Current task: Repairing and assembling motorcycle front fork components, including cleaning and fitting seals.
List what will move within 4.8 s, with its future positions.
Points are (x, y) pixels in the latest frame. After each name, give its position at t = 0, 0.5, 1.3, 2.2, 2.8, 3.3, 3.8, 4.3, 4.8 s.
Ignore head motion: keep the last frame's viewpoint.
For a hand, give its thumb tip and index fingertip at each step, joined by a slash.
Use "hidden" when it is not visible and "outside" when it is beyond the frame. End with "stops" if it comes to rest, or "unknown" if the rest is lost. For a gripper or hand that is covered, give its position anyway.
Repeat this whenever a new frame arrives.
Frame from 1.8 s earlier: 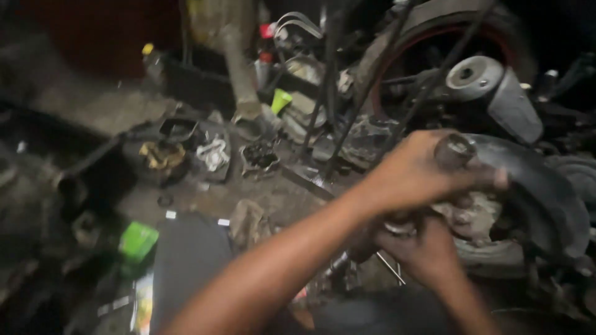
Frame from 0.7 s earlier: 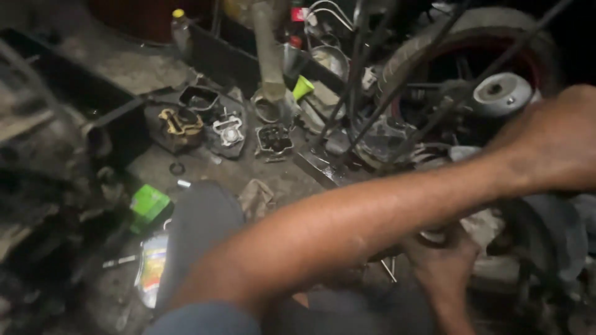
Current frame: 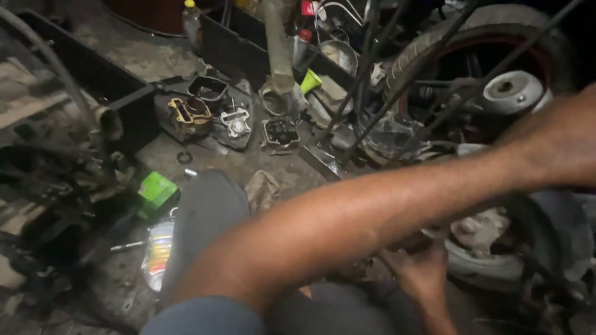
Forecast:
motorcycle fork leg with open steel tube: hidden hidden hidden hidden hidden hidden (420, 212) (418, 223) (410, 221)
grooved metal seal driver sleeve: hidden hidden hidden hidden hidden (459, 221) (420, 260) (393, 287) (405, 278)
left hand: outside (577, 162)/(563, 150) outside/(595, 162) outside (589, 171)/(574, 149) outside (393, 260)/(378, 201) (395, 258)/(398, 223) (386, 250)/(390, 222)
right hand: (377, 245)/(430, 216) (382, 255)/(407, 232) (426, 205)/(476, 177) (417, 216)/(463, 187) (415, 217)/(459, 183) (422, 225)/(468, 200) outside (421, 301)/(399, 277) (424, 280)/(399, 271)

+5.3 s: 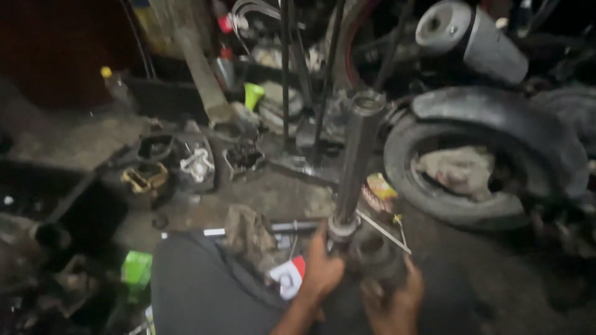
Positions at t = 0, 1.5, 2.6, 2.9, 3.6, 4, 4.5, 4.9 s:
motorcycle fork leg with open steel tube: (347, 205) (382, 231) (364, 210) (356, 210) (350, 250) (376, 267) (355, 209) (352, 205)
grooved metal seal driver sleeve: (382, 262) (413, 263) (396, 265) (385, 268) (391, 276) (399, 279) (408, 283) (407, 280)
left hand: (349, 251)/(340, 219) (354, 273)/(365, 250) (373, 255)/(337, 221) (364, 260)/(336, 222) (363, 277)/(355, 243) (374, 270)/(362, 254) (369, 246)/(359, 227) (362, 242)/(349, 223)
right hand: (409, 261)/(382, 263) (443, 258)/(420, 265) (399, 285)/(414, 263) (409, 271)/(410, 255) (413, 265)/(396, 259) (428, 282)/(423, 270) (419, 288)/(399, 280) (412, 259)/(403, 252)

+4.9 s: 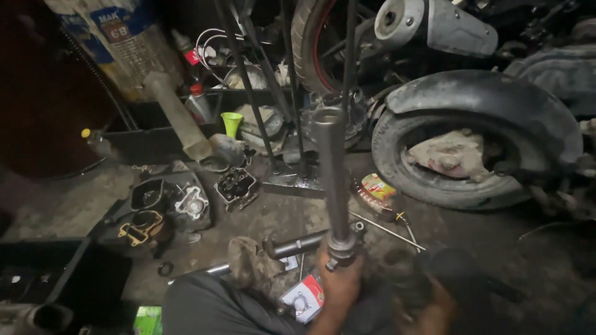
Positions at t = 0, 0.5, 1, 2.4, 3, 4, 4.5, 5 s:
motorcycle fork leg with open steel tube: (338, 214) (324, 208) (337, 218) (338, 218) (336, 219) (304, 224) (326, 228) (352, 240)
grooved metal seal driver sleeve: (408, 280) (377, 249) (400, 270) (418, 267) (433, 287) (402, 280) (400, 287) (397, 282)
left hand: (355, 250)/(339, 233) (355, 253)/(341, 237) (365, 256)/(352, 241) (368, 252)/(352, 239) (366, 253)/(350, 237) (351, 275)/(337, 247) (360, 254)/(342, 233) (373, 261)/(343, 239)
right hand: (408, 258)/(398, 251) (414, 250)/(399, 242) (448, 276)/(426, 262) (447, 257)/(425, 246) (427, 245)/(410, 238) (420, 275)/(399, 270) (419, 279)/(395, 275) (415, 276)/(397, 268)

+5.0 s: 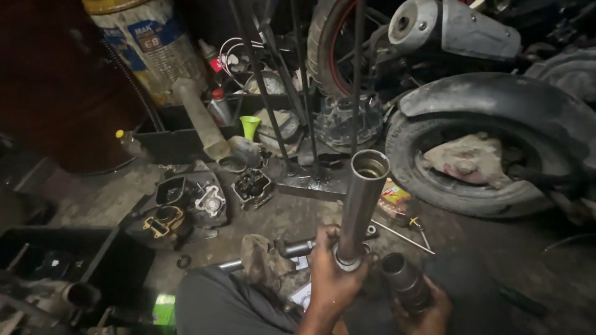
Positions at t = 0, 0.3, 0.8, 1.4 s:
motorcycle fork leg with open steel tube: (354, 233) (346, 227) (310, 219) (323, 201)
left hand: (374, 253)/(345, 231) (364, 246)/(341, 228) (346, 236)/(323, 223) (353, 214)/(334, 201)

